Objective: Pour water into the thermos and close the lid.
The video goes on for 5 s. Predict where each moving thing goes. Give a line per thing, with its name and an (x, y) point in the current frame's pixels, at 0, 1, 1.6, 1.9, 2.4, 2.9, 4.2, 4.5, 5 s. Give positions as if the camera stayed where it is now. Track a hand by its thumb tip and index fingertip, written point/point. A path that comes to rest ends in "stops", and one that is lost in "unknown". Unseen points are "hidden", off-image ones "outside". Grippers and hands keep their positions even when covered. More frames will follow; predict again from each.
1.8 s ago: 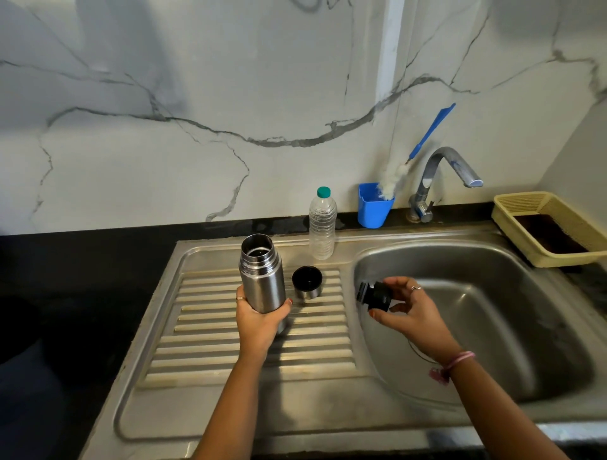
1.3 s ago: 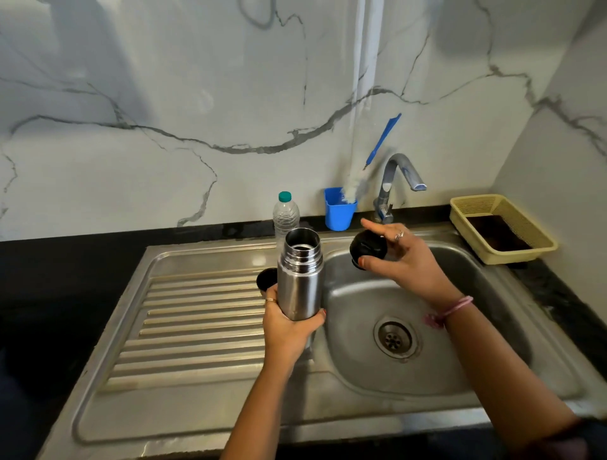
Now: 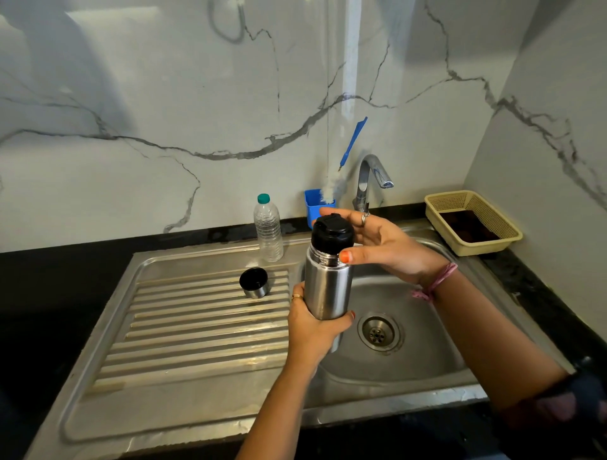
stainless steel thermos body: (328, 294) (326, 294) (327, 292) (329, 292) (334, 291) (336, 288) (341, 285) (338, 286) (333, 287)
black thermos stopper: (333, 233) (333, 235) (333, 233) (335, 233) (342, 232) (343, 229) (351, 226) (349, 228) (347, 232)
left hand: (354, 317)/(318, 282) (352, 317)/(314, 282) (353, 314)/(317, 280) (355, 314)/(319, 280) (359, 312)/(324, 278) (362, 307)/(329, 279) (363, 307)/(333, 275) (360, 304)/(331, 276) (359, 303)/(322, 275)
right hand: (339, 257)/(321, 217) (330, 263)/(322, 225) (327, 257)/(320, 226) (335, 256)/(323, 225) (335, 254)/(319, 220) (324, 249)/(323, 230) (331, 244)/(328, 227) (325, 240)/(332, 229) (321, 229)/(332, 223)

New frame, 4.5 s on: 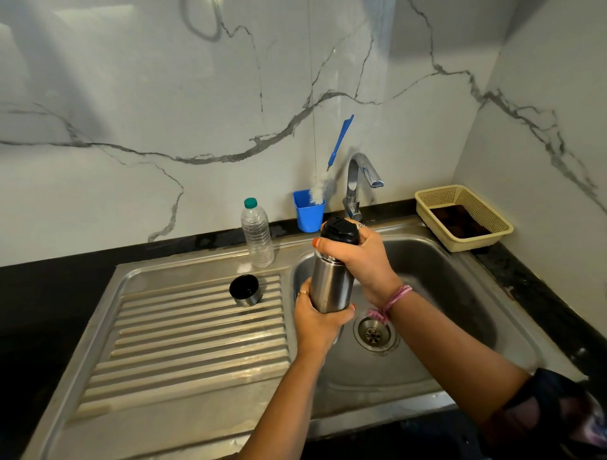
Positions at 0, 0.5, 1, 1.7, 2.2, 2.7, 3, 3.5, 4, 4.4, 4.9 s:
stainless steel thermos body: (331, 291) (326, 293) (312, 293) (225, 307) (206, 300) (211, 301) (228, 300) (272, 300) (300, 299) (316, 297) (317, 297)
black thermos stopper: (340, 232) (338, 237) (318, 232) (217, 241) (201, 243) (206, 245) (224, 241) (270, 238) (302, 234) hidden hidden
steel thermos cup lid: (246, 290) (246, 290) (246, 290) (246, 290) (246, 290) (257, 285) (298, 270) (338, 241) (326, 206) (320, 233) (321, 232)
left hand: (355, 309)/(323, 281) (354, 308)/(314, 280) (334, 314)/(302, 285) (252, 320)/(219, 295) (232, 311)/(200, 290) (237, 313)/(206, 292) (256, 315)/(225, 292) (298, 318)/(264, 289) (327, 319)/(294, 288) (343, 317)/(306, 281) (345, 316)/(307, 281)
right hand: (315, 246)/(322, 233) (311, 236)/(322, 228) (305, 241)/(307, 226) (277, 280)/(278, 265) (239, 313)/(259, 269) (253, 303)/(262, 282) (297, 282)/(300, 265) (337, 253)/(334, 217) (325, 220)/(322, 185) (312, 249)/(316, 209) (325, 269)/(315, 224)

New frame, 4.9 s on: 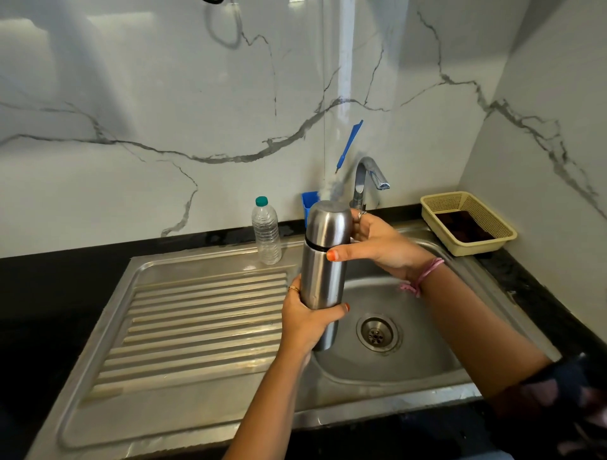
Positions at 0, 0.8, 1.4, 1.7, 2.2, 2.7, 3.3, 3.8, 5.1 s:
steel thermos cup lid: (329, 225) (332, 225) (337, 226) (338, 229) (346, 231) (338, 231) (337, 232) (337, 234) (330, 213)
left hand: (349, 309)/(313, 275) (347, 307)/(312, 271) (349, 309)/(316, 274) (351, 310)/(317, 275) (353, 311)/(320, 275) (351, 311)/(316, 274) (351, 312)/(318, 276) (357, 315)/(322, 281) (351, 304)/(325, 271)
right hand: (332, 261)/(323, 220) (331, 255)/(323, 211) (318, 250)/(330, 213) (330, 254)/(332, 211) (340, 256)/(332, 206) (342, 260)/(332, 214) (329, 258)/(329, 228) (316, 252)/(337, 222) (306, 228)/(313, 218)

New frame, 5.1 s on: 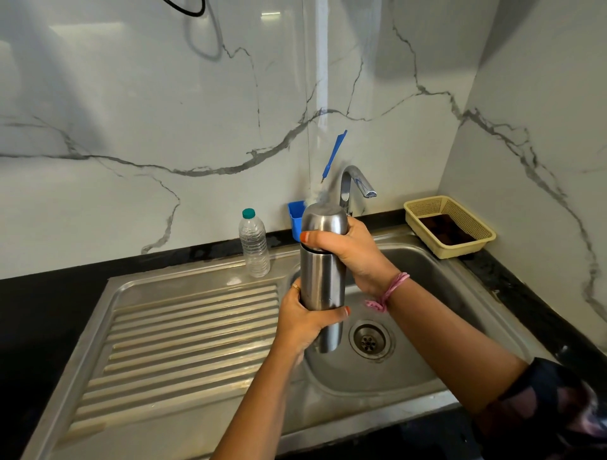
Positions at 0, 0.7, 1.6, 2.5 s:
stainless steel thermos body: (323, 291) (264, 280) (177, 259) (172, 262)
steel thermos cup lid: (324, 225) (264, 217) (173, 215) (166, 223)
left hand: (347, 314)/(319, 282) (285, 298)/(253, 255) (177, 270)/(166, 247) (162, 262)/(160, 250)
right hand: (299, 240)/(306, 229) (247, 277)/(262, 251) (155, 257)/(178, 236) (151, 258)/(174, 239)

